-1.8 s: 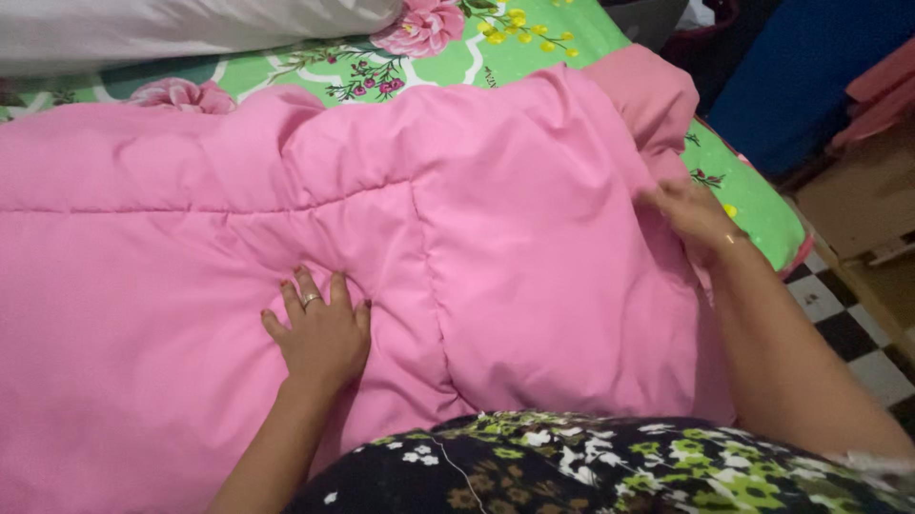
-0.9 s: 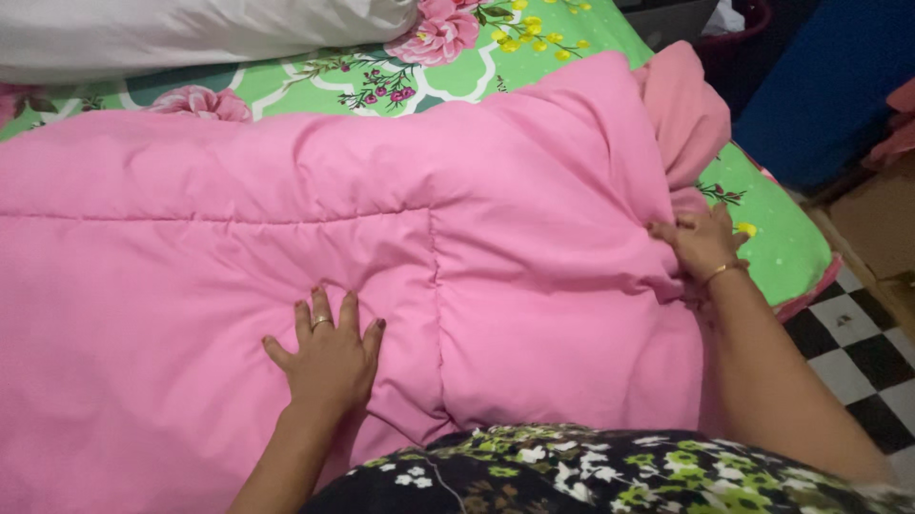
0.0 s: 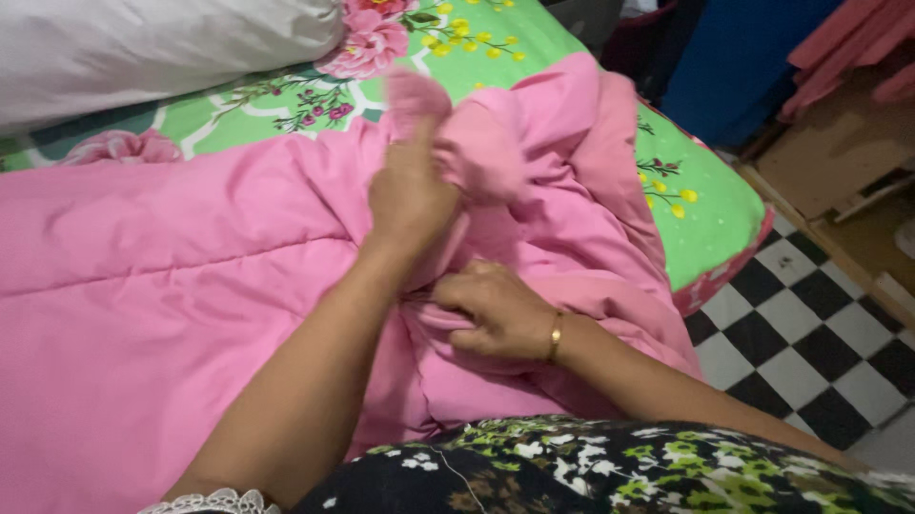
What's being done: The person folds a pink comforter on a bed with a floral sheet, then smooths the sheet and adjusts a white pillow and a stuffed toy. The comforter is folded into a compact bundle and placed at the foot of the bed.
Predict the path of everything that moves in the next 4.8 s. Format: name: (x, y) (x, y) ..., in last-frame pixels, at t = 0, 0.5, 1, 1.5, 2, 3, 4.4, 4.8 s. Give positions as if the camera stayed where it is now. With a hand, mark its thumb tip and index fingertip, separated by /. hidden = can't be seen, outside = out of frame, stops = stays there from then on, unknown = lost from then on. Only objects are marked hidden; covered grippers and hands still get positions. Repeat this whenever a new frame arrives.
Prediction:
pink comforter: (329, 293) (406, 271) (289, 308) (303, 305) (281, 306) (271, 299) (327, 302) (378, 274)
left hand: (446, 169)/(436, 116) outside (40, 491)/outside outside/(26, 503) outside outside (173, 401)/(138, 385) (329, 288)/(282, 272)
right hand: (456, 335)/(455, 310) (614, 98)/(629, 67) (559, 206)/(566, 177) (448, 351)/(449, 312) (608, 295)/(590, 296) (647, 242)/(654, 249) (580, 279)/(607, 245) (637, 165)/(667, 140)

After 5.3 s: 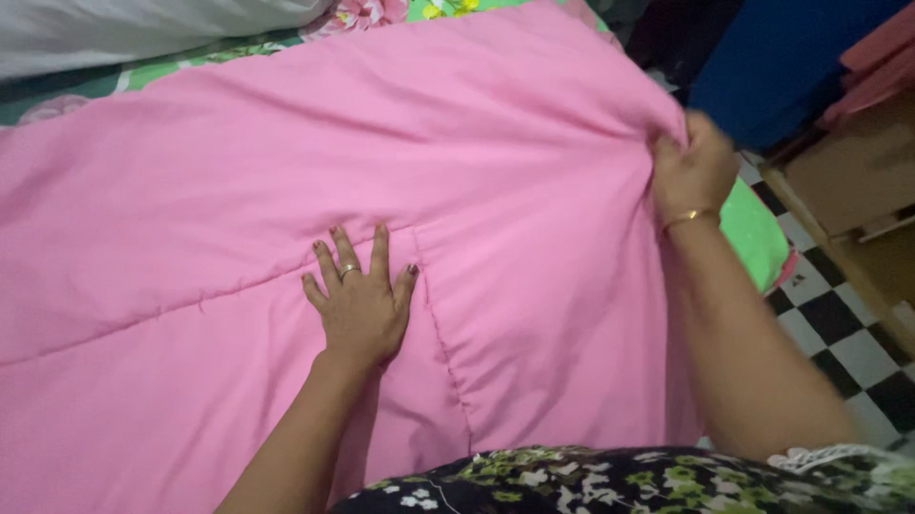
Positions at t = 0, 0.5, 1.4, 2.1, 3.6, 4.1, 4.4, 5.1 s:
pink comforter: (357, 243) (390, 231) (468, 210) (637, 194) (550, 200) (465, 210) (432, 169) (291, 182)
left hand: (411, 273)/(376, 229) (417, 276)/(388, 236) (490, 248)/(436, 213) (678, 222)/(620, 184) (571, 180)/(563, 183) (550, 190)/(526, 171) (511, 172)/(503, 164) (417, 213)/(396, 238)
right hand: (650, 143)/(662, 139) (649, 282)/(675, 256) (716, 374)/(703, 385) outside/(907, 399) (641, 96)/(638, 103) (500, 138)/(483, 137) (463, 107)/(447, 114) (393, 89)/(385, 97)

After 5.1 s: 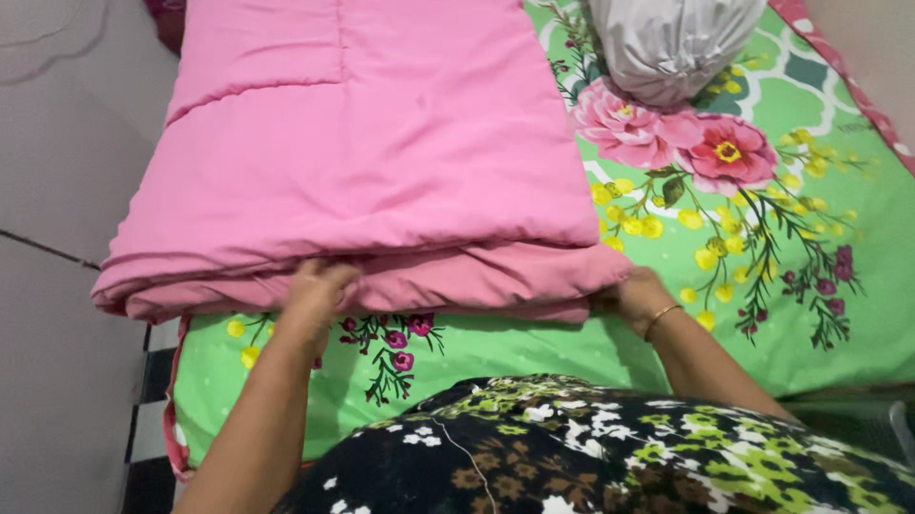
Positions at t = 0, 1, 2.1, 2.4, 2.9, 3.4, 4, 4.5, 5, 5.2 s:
pink comforter: (365, 150) (348, 148) (374, 165) (345, 157) (360, 171) (363, 174) (354, 58) (347, 191) (384, 199) (385, 188)
left hand: (346, 264)/(340, 252) (166, 265)/(148, 250) (203, 275)/(164, 292) (64, 262)/(67, 240) (130, 283)/(128, 283) (205, 291)/(246, 284) (79, 87)/(84, 62) (183, 340)/(183, 330) (315, 248)/(254, 219) (463, 234)/(441, 191)
right hand: (601, 272)/(592, 265) (568, 205)/(563, 208) (606, 215)/(604, 212) (627, 184)/(614, 174) (625, 256)/(616, 256) (570, 275)/(576, 276) (711, 72)/(667, 68) (621, 335)/(610, 304) (584, 150)/(610, 145) (606, 164)/(624, 163)

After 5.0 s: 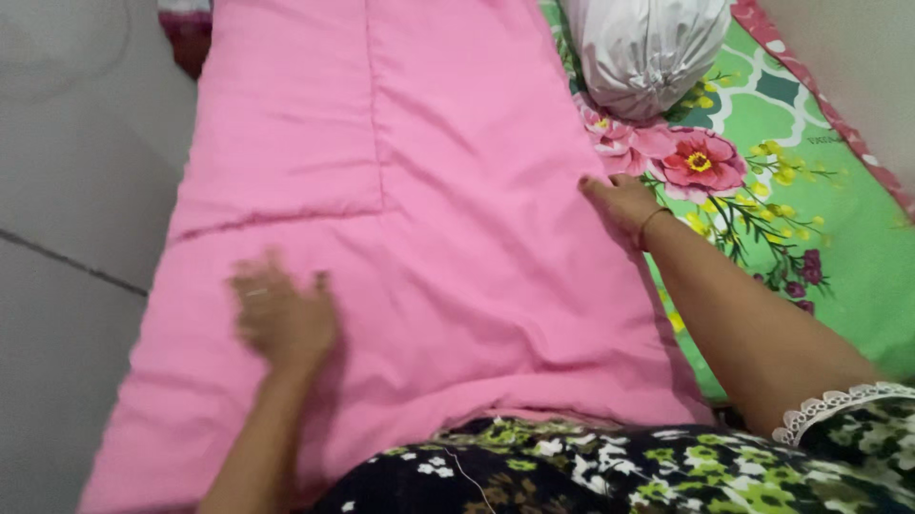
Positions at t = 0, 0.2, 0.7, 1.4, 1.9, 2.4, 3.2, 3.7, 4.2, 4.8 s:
pink comforter: (393, 228) (393, 216) (385, 196) (440, 192) (429, 190) (428, 196) (405, 208) (415, 216) (425, 227) (423, 232)
left hand: (325, 277)/(266, 247) (472, 264)/(450, 221) (573, 370)/(585, 336) (663, 313)/(646, 307) (674, 293)/(658, 297) (658, 244)/(631, 194) (478, 268)/(484, 252) (221, 334)/(166, 327) (228, 340)/(195, 376) (183, 369)/(169, 396)
right hand: (587, 184)/(611, 179) (607, 196)/(625, 195) (615, 204)/(617, 192) (563, 54)/(563, 64) (544, 35)/(540, 59) (577, 31)/(593, 4) (511, 206)/(517, 182) (611, 223)/(636, 207) (579, 278)/(597, 237) (664, 317)/(685, 296)

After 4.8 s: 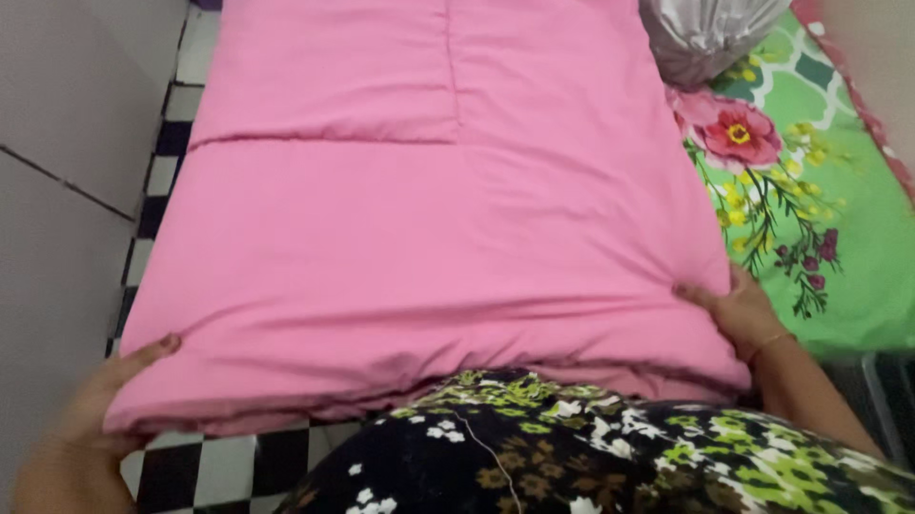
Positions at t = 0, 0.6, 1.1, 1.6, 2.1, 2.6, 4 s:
pink comforter: (429, 200) (383, 212) (328, 242) (348, 235) (375, 195) (388, 138) (449, 127)
left hand: (169, 349)/(153, 375) (125, 293)/(92, 269) (81, 367)/(85, 358) (193, 343)/(194, 327) (170, 320)/(180, 296) (66, 279)/(87, 290) (217, 114)/(171, 149)
right hand: (672, 292)/(690, 269) (622, 326)/(619, 296) (611, 317)/(613, 304) (624, 308)/(614, 293) (662, 301)/(619, 297) (759, 115)/(712, 97) (735, 126)/(742, 136)

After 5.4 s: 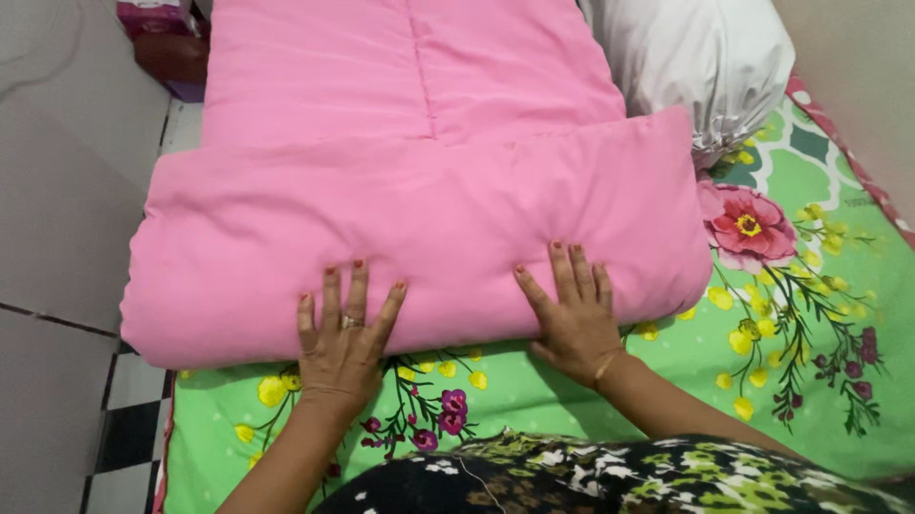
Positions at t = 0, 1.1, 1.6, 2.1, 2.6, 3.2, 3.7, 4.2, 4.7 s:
pink comforter: (415, 193) (414, 301) (439, 408) (426, 215) (455, 238) (454, 239) (454, 241) (449, 262) (452, 255)
left hand: (366, 338)/(398, 282) (285, 432)/(297, 404) outside/(258, 445) (246, 73)/(242, 28) (287, 192)/(259, 146) (177, 211)/(178, 208) (213, 225)/(158, 228) (304, 216)/(271, 194) (298, 214)/(266, 195)
right hand: (538, 331)/(521, 268) (628, 401)/(580, 340) (759, 477)/(648, 362) (586, 76)/(568, 34) (674, 194)/(690, 157) (778, 133)/(780, 154) (721, 83)/(734, 85) (658, 91)/(673, 95) (696, 126)/(718, 126)

